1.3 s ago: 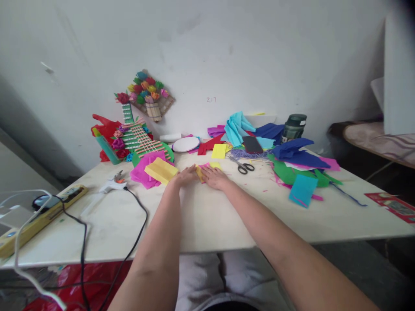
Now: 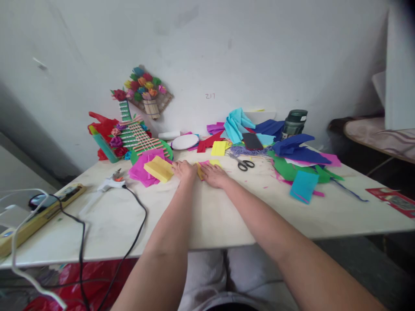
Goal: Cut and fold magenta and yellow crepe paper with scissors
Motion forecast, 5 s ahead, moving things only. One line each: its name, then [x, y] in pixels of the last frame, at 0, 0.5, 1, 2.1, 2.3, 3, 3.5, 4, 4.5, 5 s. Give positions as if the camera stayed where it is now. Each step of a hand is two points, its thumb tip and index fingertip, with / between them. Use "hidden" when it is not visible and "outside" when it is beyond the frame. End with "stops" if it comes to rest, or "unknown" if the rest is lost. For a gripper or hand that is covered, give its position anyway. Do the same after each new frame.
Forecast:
left hand: [194, 164]/[187, 164] [200, 167]/[194, 168] [202, 166]/[200, 168] [204, 156]/[201, 159] [206, 156]/[202, 159] [204, 160]/[203, 163] [206, 160]/[205, 164] [202, 155]/[207, 161] [211, 161]/[212, 165] [203, 161]/[209, 163]

